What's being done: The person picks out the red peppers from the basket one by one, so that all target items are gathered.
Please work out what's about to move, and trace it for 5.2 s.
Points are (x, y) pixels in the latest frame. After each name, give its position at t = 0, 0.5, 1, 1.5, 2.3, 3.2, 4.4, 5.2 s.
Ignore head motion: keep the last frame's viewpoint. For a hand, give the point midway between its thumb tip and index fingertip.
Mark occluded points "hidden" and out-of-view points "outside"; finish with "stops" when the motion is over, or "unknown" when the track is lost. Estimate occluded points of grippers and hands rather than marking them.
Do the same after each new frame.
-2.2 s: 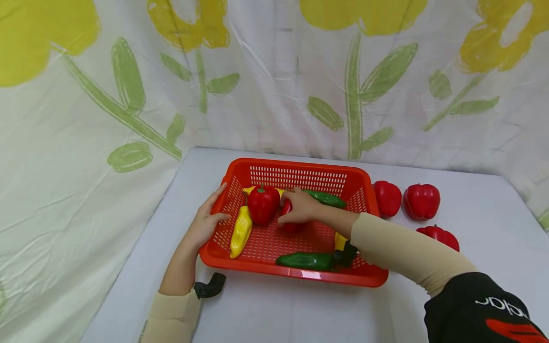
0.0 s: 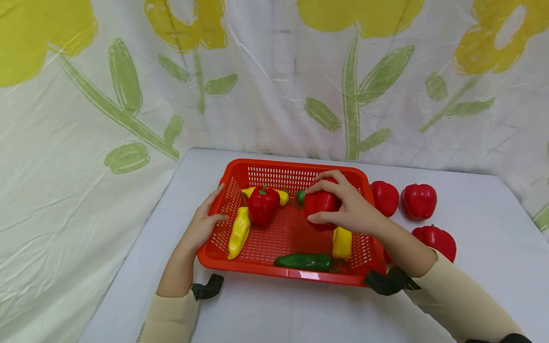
red bell pepper: (321, 208) (338, 214) (354, 220) (370, 231) (394, 261) (419, 286) (401, 310) (404, 307)
right hand: (305, 207) (321, 220) (336, 228) (354, 236) (384, 268) (408, 282) (397, 305) (404, 295)

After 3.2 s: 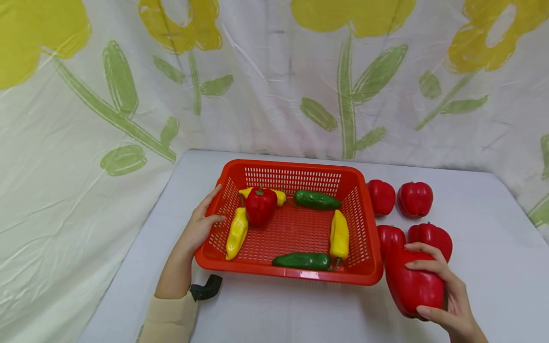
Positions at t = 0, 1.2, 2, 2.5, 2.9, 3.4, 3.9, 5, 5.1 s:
red bell pepper: (414, 283) (399, 307) (401, 305) (400, 306) (400, 307) (395, 306) stops
right hand: (404, 279) (394, 302) (401, 293) (400, 288) (400, 285) (414, 269) (402, 251) (343, 203) (337, 201)

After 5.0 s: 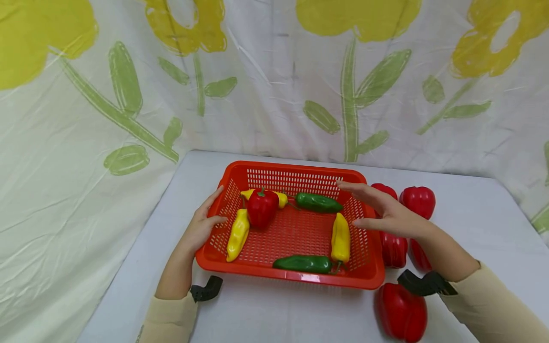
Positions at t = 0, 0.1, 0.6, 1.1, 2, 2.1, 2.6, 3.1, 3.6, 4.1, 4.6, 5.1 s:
right hand: (345, 206) (339, 204) (320, 194) (296, 197) (261, 215) (259, 216) (250, 217) (242, 218) (240, 220) (241, 217) (243, 218) (246, 216)

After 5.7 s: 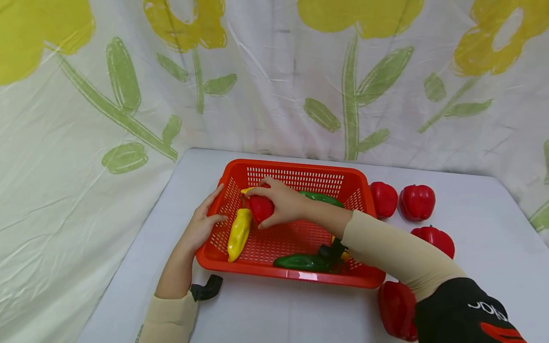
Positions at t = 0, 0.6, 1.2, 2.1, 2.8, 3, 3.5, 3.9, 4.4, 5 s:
red bell pepper: (263, 206) (276, 204) (286, 204) (301, 211) (314, 222) (319, 228) (338, 240) (360, 254) (396, 275) (426, 288)
right hand: (248, 212) (261, 211) (269, 209) (282, 214) (296, 225) (303, 232) (323, 242) (346, 259) (378, 277) (410, 288)

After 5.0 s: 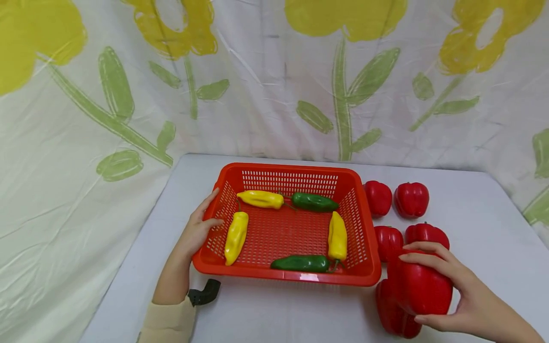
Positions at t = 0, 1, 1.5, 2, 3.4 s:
red bell pepper: (420, 284) (457, 295) (451, 303) (449, 307) (450, 309)
right hand: (405, 284) (443, 293) (439, 301) (444, 298) (443, 298)

